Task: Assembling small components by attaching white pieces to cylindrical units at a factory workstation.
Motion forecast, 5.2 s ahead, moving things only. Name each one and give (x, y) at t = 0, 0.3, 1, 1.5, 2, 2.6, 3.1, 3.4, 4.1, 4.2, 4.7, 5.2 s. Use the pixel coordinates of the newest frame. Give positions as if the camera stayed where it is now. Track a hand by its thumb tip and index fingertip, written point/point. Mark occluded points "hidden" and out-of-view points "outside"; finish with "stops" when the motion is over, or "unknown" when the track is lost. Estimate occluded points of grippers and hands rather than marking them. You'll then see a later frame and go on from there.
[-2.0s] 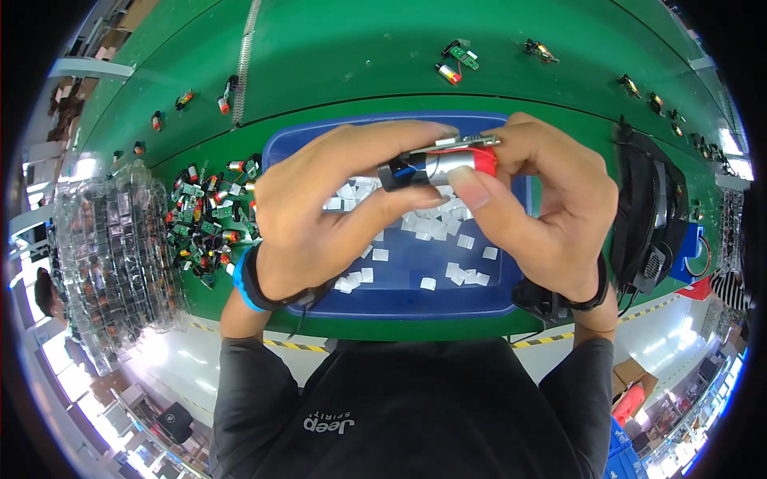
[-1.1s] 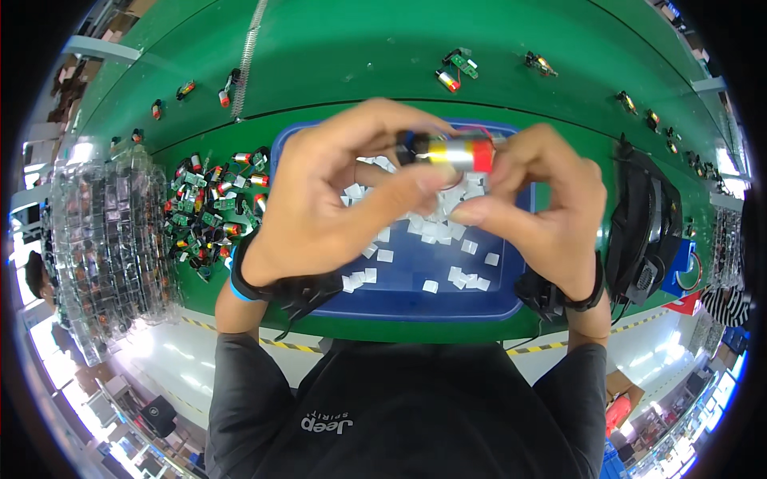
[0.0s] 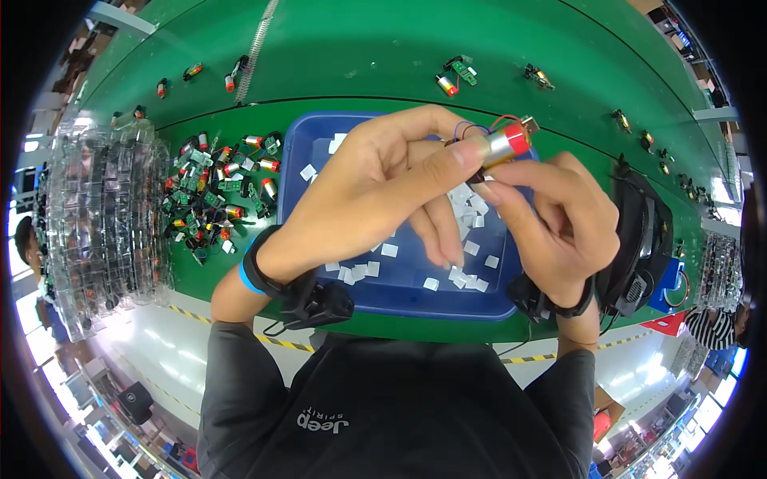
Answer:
red-capped cylindrical battery with circuit board: (497, 146) (506, 153) (307, 43) stops
red-capped cylindrical battery with circuit board: (234, 75) (234, 75) (263, 66) (274, 64) (506, 107) (470, 113) (470, 116) (471, 117) (471, 117) (470, 115) (466, 114) (473, 114)
left hand: (481, 152)/(486, 161) (478, 160)/(481, 168) (281, 51)/(273, 28) (268, 58)/(266, 44) (468, 121)/(473, 74) (434, 110)/(436, 90) (450, 133)/(459, 132) (451, 138)/(459, 139) (455, 143)/(458, 128) (459, 147)/(459, 129) (455, 145)/(452, 127) (446, 122)/(450, 116)
right hand: (482, 196)/(506, 167) (487, 188)/(500, 169) (472, 222)/(493, 214) (463, 219)/(478, 211) (501, 150)/(480, 161) (486, 132)/(485, 119) (488, 146)/(495, 123) (494, 141)/(500, 120) (495, 146)/(500, 132) (493, 147)/(500, 133) (489, 142)/(496, 131) (524, 141)/(524, 119)

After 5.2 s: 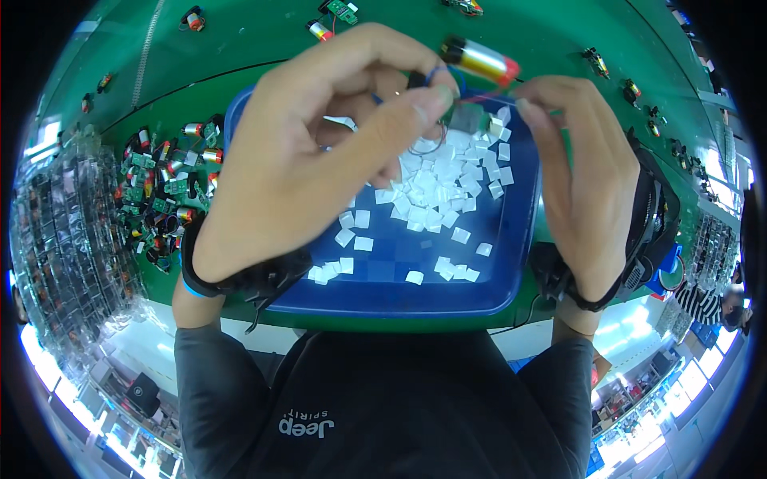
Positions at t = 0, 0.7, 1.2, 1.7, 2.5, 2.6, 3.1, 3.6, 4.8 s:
red-capped cylindrical battery with circuit board: (467, 86) (472, 132) (448, 163) (465, 154) (466, 151) (465, 153) (462, 127) (465, 133) (458, 144)
left hand: (425, 99)/(431, 83) (420, 127)/(422, 115) (410, 112)/(442, 125) (436, 165)/(458, 125) (461, 201)/(465, 135) (460, 190)/(466, 125) (458, 168)/(462, 87) (464, 182)/(462, 84) (446, 127)/(434, 119)
right hand: (535, 121)/(538, 92) (477, 162)/(488, 99) (473, 180)/(480, 159) (478, 191)/(502, 164) (494, 177)/(502, 155) (496, 176)/(508, 152) (493, 180)/(532, 123) (483, 202)/(508, 150) (455, 190)/(469, 121)

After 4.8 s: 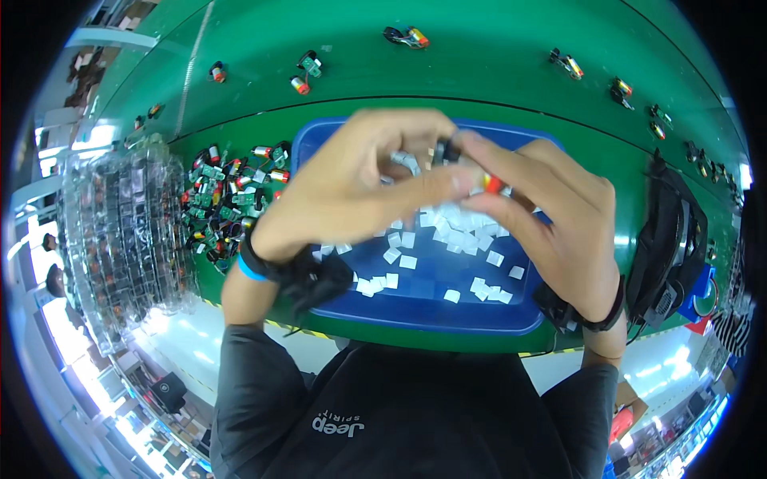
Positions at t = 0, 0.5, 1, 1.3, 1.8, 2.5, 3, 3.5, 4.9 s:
red-capped cylindrical battery with circuit board: (467, 168) (310, 63) (287, 84) stops
red-capped cylindrical battery with circuit board: (304, 74) (304, 74) (268, 75) (484, 174) (496, 155) (473, 141) (497, 164) (482, 189) (516, 170)
left hand: (463, 155)/(458, 151) (305, 77)/(292, 49) (286, 84)/(274, 67) (456, 189)/(464, 147) (441, 182)/(457, 140) (458, 179)/(462, 146) (464, 203)/(472, 169) (447, 165)/(475, 162) (495, 222)/(508, 146)
right hand: (476, 209)/(482, 150) (492, 211)/(504, 169) (495, 209)/(507, 171) (505, 201)/(526, 167) (517, 197)/(531, 191) (515, 159)/(516, 128) (498, 174)/(506, 139) (494, 204)/(502, 202) (537, 241)/(568, 212)

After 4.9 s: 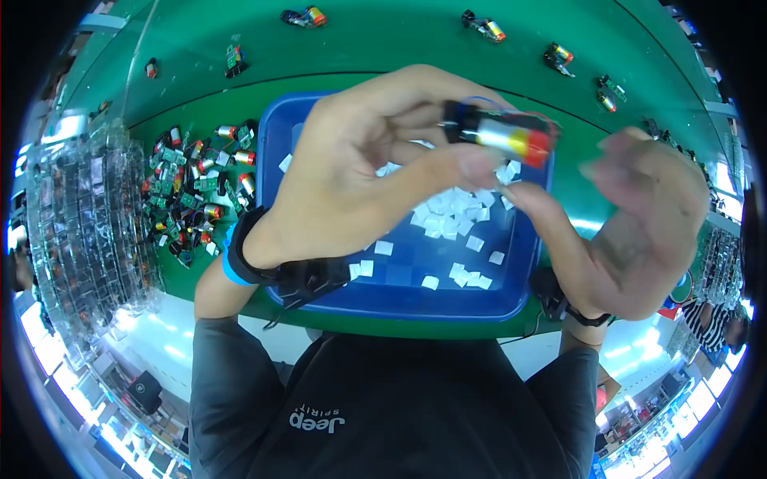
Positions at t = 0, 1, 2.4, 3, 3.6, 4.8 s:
red-capped cylindrical battery with circuit board: (497, 133) (473, 173) (326, 14) stops
red-capped cylindrical battery with circuit board: (304, 18) (304, 18) (304, 18) (296, 33) (497, 118) (488, 116)
left hand: (484, 176)/(492, 110) (478, 215)/(485, 126) (256, 9)/outside (274, 33)/(261, 26) (435, 111)/(466, 91) (459, 107)/(433, 118)
right hand: (521, 197)/(552, 166) (515, 207)/(509, 205) (438, 404)/(483, 400) (501, 193)/(505, 174) (488, 162)/(496, 117) (511, 158)/(489, 158)

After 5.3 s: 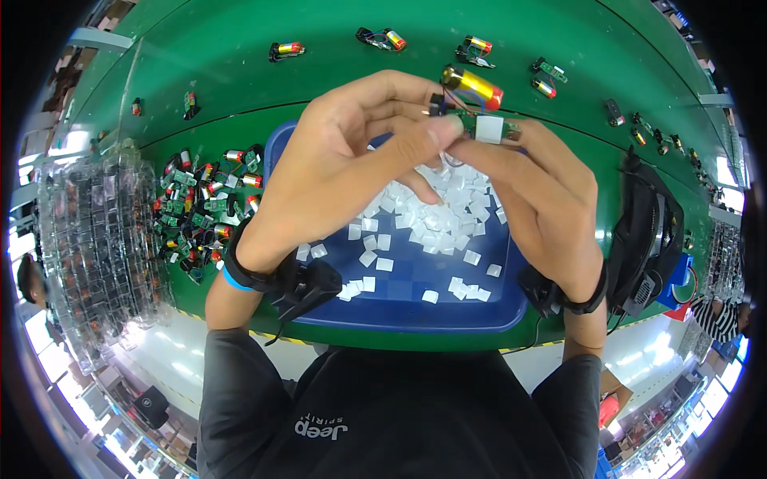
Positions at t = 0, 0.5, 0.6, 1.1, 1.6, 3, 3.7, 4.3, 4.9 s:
red-capped cylindrical battery with circuit board: (472, 107) (462, 124) (466, 124) (452, 149) (463, 166) (461, 167) (478, 149) (471, 179) (314, 59)
left hand: (449, 114)/(458, 110) (444, 170)/(454, 125) (442, 161)/(448, 109) (434, 158)/(433, 133) (422, 159)/(430, 155) (451, 202)/(461, 138) (477, 181)/(492, 119) (478, 203)/(487, 144) (342, 69)/(327, 70)
right hand: (493, 172)/(476, 154) (493, 165)/(499, 157) (490, 162)/(499, 153) (493, 148)/(496, 128) (473, 178)/(479, 140) (487, 186)/(472, 164) (496, 193)/(517, 163) (487, 218)/(518, 173) (476, 191)/(472, 142)

